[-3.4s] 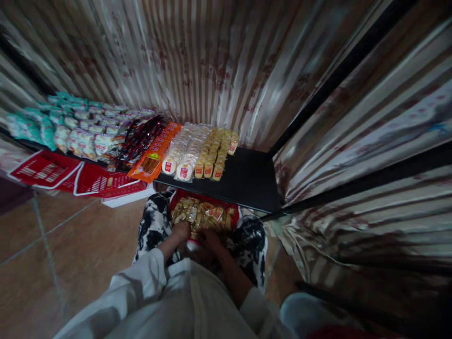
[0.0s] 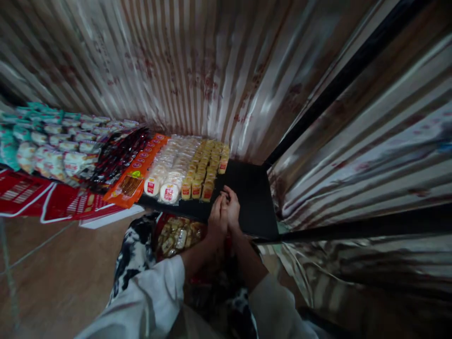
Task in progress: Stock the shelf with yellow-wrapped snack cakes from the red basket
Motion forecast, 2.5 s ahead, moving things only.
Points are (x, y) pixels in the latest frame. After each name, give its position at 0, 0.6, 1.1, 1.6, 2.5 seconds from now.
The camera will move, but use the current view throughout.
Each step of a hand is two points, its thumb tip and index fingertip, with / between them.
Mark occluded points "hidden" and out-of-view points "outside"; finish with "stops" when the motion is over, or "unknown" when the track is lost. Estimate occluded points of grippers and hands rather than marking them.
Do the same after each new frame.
left hand: (224, 206)/(224, 196) (177, 248)/(177, 240) (176, 249)/(177, 236) (174, 249)/(176, 233) (177, 250)/(183, 244)
right hand: (224, 196)/(223, 188) (193, 244)/(189, 235) (185, 239)/(181, 229) (184, 233)/(183, 232) unknown

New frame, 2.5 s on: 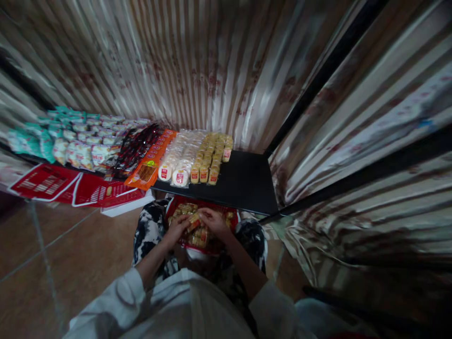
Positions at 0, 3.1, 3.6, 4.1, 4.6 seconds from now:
yellow-wrapped snack cake: (194, 219) (226, 159) stops
left hand: (190, 222)/(194, 218) (233, 194)/(231, 184) (198, 231)/(201, 230) (197, 238)/(201, 236) (203, 227)/(205, 225)

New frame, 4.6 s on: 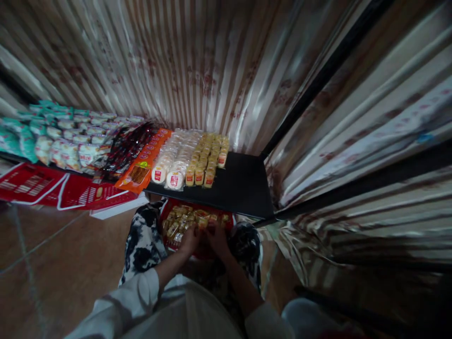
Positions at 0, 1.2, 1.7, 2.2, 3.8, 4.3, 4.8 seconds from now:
yellow-wrapped snack cake: (203, 223) (224, 165) stops
yellow-wrapped snack cake: hidden hidden hidden hidden (195, 225) (202, 219) (213, 205)
left hand: (197, 231)/(200, 229) (227, 175)/(224, 170) unknown
right hand: (205, 230)/(205, 222) (225, 170)/(226, 165) (225, 170)/(226, 164) (225, 176)/(226, 168) (197, 233)/(195, 223) unknown

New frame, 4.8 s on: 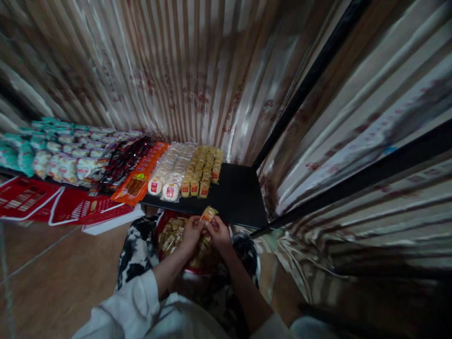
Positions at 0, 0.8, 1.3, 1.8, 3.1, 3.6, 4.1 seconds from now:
yellow-wrapped snack cake: (208, 215) (217, 178) stops
left hand: (207, 219)/(203, 220) (221, 196)/(218, 188) (220, 193)/(217, 186) unknown
right hand: (205, 221)/(204, 219) (218, 184)/(219, 178) (217, 184)/(218, 178) (217, 185)/(221, 179) (207, 242)/(204, 236) (203, 237)/(203, 234) (204, 232)/(204, 224)

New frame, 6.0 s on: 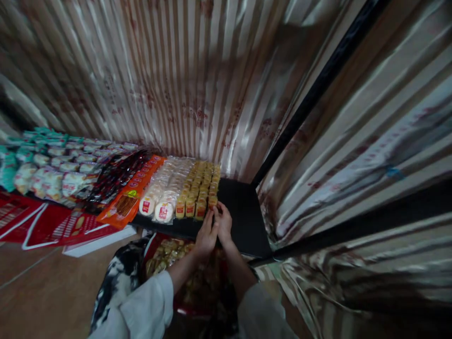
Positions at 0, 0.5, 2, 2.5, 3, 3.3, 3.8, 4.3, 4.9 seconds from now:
yellow-wrapped snack cake: hidden hidden hidden hidden (197, 262) (197, 260) (212, 225) (213, 210) (210, 211)
left hand: (216, 224)/(214, 211) (215, 222)/(213, 210) (205, 261)/(210, 253) (200, 259)/(204, 254) (193, 270)/(194, 260) (191, 272)/(194, 259) (205, 238)/(209, 227) (212, 224)/(213, 214) (211, 224)/(213, 215)

